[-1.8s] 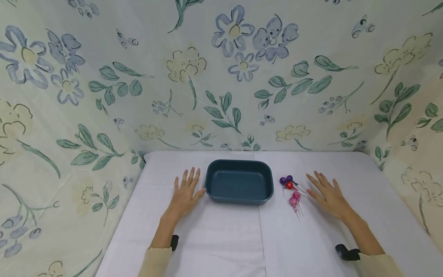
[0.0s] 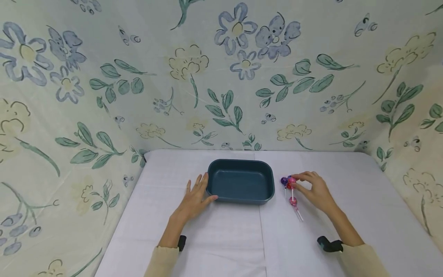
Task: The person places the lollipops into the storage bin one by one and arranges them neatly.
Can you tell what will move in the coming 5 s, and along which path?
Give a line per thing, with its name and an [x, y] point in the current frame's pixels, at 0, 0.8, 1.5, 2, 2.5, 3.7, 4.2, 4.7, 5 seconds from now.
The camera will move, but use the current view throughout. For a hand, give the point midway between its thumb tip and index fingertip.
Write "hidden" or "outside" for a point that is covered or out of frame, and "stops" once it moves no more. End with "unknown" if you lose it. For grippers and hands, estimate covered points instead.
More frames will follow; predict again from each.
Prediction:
pink lollipop: [291, 183] [238, 173] [222, 179] [219, 181] stops
right hand: [296, 182] [242, 173] [225, 177] [222, 180] [223, 180] [299, 191] [297, 201] stops

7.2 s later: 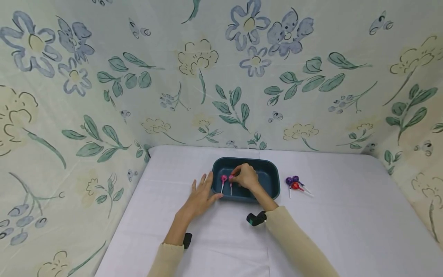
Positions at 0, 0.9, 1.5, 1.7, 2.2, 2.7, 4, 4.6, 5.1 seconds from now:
dark purple lollipop: [296, 178] [296, 178] [296, 178] [296, 178] [296, 178] [296, 178] [301, 167] [264, 164] [244, 173]
right hand: [233, 178] [233, 179] [243, 171] [263, 161] [304, 169] [302, 178] [305, 165] [267, 164] [246, 174]

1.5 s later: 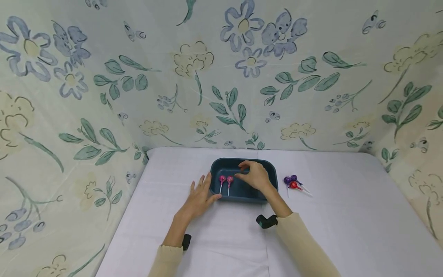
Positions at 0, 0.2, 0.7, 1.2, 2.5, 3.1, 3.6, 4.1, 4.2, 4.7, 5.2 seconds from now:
dark purple lollipop: [293, 178] [293, 178] [293, 178] [293, 178] [298, 166] [261, 164] [242, 173] [237, 179] stops
right hand: [241, 171] [260, 161] [302, 168] [300, 177] [303, 164] [265, 164] [244, 174] [240, 180] stops

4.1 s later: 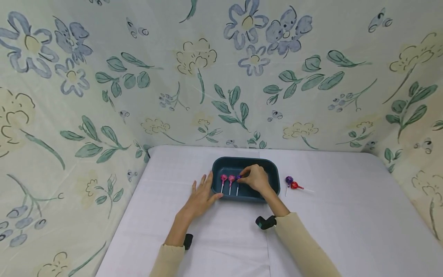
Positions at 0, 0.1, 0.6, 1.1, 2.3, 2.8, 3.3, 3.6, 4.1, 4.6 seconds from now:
purple lollipop: [289, 181] [289, 181] [289, 181] [289, 181] [289, 181] [288, 179] [290, 174] [289, 163] [260, 171] [248, 178]
right hand: [242, 179] [242, 179] [242, 180] [242, 180] [297, 179] [294, 179] [295, 173] [293, 163] [265, 170] [252, 178]

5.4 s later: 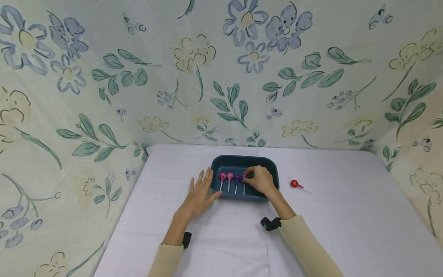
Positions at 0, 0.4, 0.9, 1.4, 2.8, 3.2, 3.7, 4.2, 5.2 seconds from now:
red lollipop: [295, 184] [295, 184] [295, 184] [295, 184] [292, 186] [290, 170] [256, 174] [251, 179] [250, 179]
right hand: [247, 178] [247, 179] [256, 170] [296, 176] [297, 186] [295, 170] [260, 174] [255, 179] [254, 180]

